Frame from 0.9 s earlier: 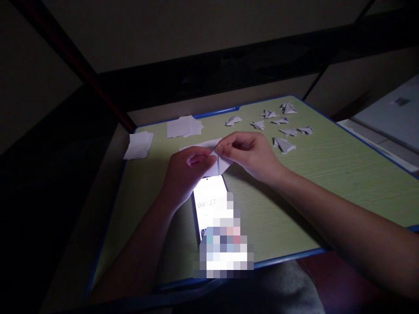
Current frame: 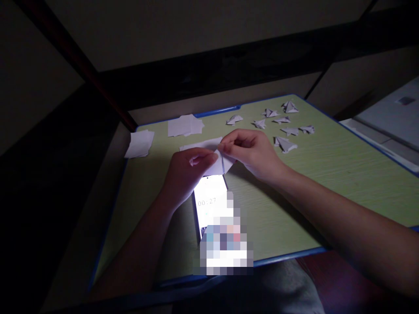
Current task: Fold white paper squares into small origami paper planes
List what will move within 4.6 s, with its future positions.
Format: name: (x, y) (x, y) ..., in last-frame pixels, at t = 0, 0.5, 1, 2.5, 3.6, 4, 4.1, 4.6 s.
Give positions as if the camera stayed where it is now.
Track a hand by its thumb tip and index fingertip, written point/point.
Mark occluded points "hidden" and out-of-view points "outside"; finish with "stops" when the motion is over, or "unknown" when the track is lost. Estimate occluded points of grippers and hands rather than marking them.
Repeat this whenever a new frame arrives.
white paper square with creases: (220, 163) (221, 160) (220, 158) (218, 154) (213, 170) (214, 169) stops
right hand: (218, 148)/(221, 150) (216, 145)/(220, 147) (214, 146)/(218, 147) (214, 154)/(223, 159) (213, 168)/(221, 170) (213, 168)/(222, 170) stops

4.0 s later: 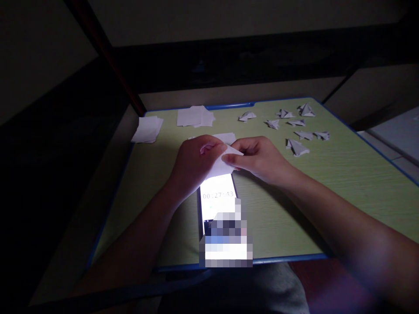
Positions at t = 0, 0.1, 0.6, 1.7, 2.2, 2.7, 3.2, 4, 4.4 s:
white paper square with creases: (223, 163) (223, 163) (225, 161) (230, 158) (232, 163) (233, 161) (235, 157) (237, 154) (239, 151)
left hand: (223, 147)/(224, 153) (224, 147)/(225, 152) (224, 147)/(224, 154) (225, 151)/(226, 153) (229, 154)/(228, 157) (227, 153)/(225, 163) stops
right hand: (222, 161)/(231, 165) (222, 161)/(231, 164) (224, 159)/(231, 162) (232, 143)/(234, 147) (230, 149)/(232, 149) (229, 147)/(233, 148) (232, 143)/(236, 145) (234, 142)/(240, 144) (237, 136)/(245, 140)

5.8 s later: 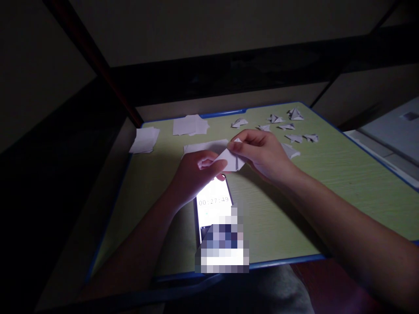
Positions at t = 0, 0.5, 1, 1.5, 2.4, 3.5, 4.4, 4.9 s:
white paper square with creases: (230, 160) (232, 149) (231, 153) (233, 154) (236, 154) (231, 161) (236, 149) (235, 148)
left hand: (228, 164)/(225, 169) (226, 159)/(222, 168) (228, 164)/(225, 168) (228, 166)/(227, 172) (225, 161)/(223, 166) (224, 160)/(219, 163) (221, 155)/(219, 160) (212, 148)/(215, 156)
right hand: (226, 147)/(234, 150) (222, 153)/(228, 158) (224, 148)/(230, 156) (224, 151)/(231, 156) (223, 154)/(227, 154) (221, 154)/(226, 156) (234, 137)/(240, 140) (236, 135)/(240, 139)

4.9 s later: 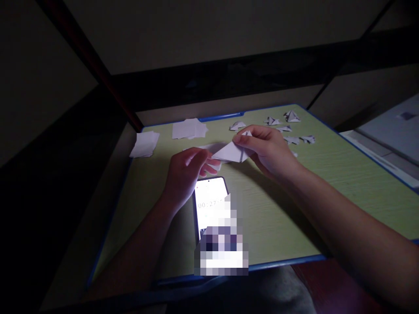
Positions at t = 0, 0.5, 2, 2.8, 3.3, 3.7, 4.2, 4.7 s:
white paper square with creases: (233, 151) (233, 153) (220, 158) (217, 162) (219, 148) (220, 148) (220, 151) (224, 151)
left hand: (210, 151)/(213, 160) (217, 158)/(216, 165) (207, 154)/(210, 156) (213, 151)/(211, 158) (216, 164)/(220, 156) (218, 158)/(216, 153) (216, 156)/(210, 152) (215, 155)/(212, 155)
right hand: (233, 139)/(237, 143) (230, 142)/(236, 145) (218, 174)/(215, 153) (220, 160)/(223, 162) (223, 153)/(230, 155) (223, 154)/(226, 152) (225, 152)/(231, 152) (226, 146)/(232, 147)

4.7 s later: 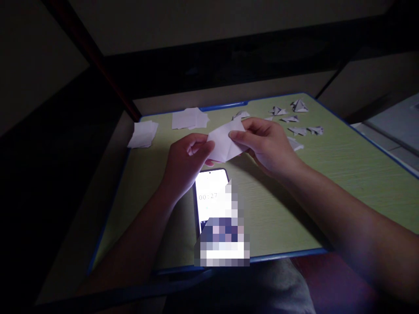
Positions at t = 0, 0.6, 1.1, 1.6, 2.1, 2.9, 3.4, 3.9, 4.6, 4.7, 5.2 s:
white paper square with creases: (226, 140) (223, 146) (222, 146) (224, 143) (220, 142) (220, 146) (214, 153) stops
left hand: (216, 145)/(213, 146) (219, 150)/(217, 147) (221, 149)/(216, 151) (216, 147)/(213, 148) (213, 147)/(211, 148) (206, 144)/(208, 145) stops
right hand: (228, 135)/(235, 137) (225, 140)/(226, 140) (227, 138)/(230, 137) (228, 137)/(232, 135) (226, 140)/(231, 139) (223, 143)/(228, 142) (221, 154)/(206, 148) (214, 161)/(206, 152) (211, 157)/(217, 149) (211, 159)/(216, 151) (213, 157)/(214, 153)

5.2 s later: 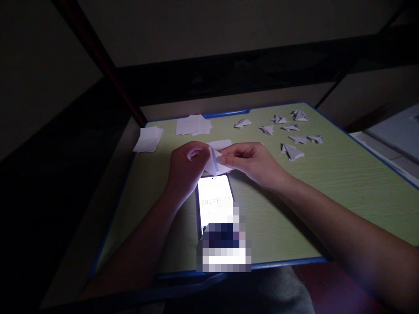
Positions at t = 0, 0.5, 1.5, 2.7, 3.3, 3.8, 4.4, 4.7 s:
left hand: (209, 150)/(212, 154) (211, 151)/(214, 153) (214, 153)/(217, 154) (214, 152)/(216, 157) (214, 151)/(216, 155) (215, 152)/(216, 155) (221, 153)/(219, 160) (222, 152)/(221, 159)

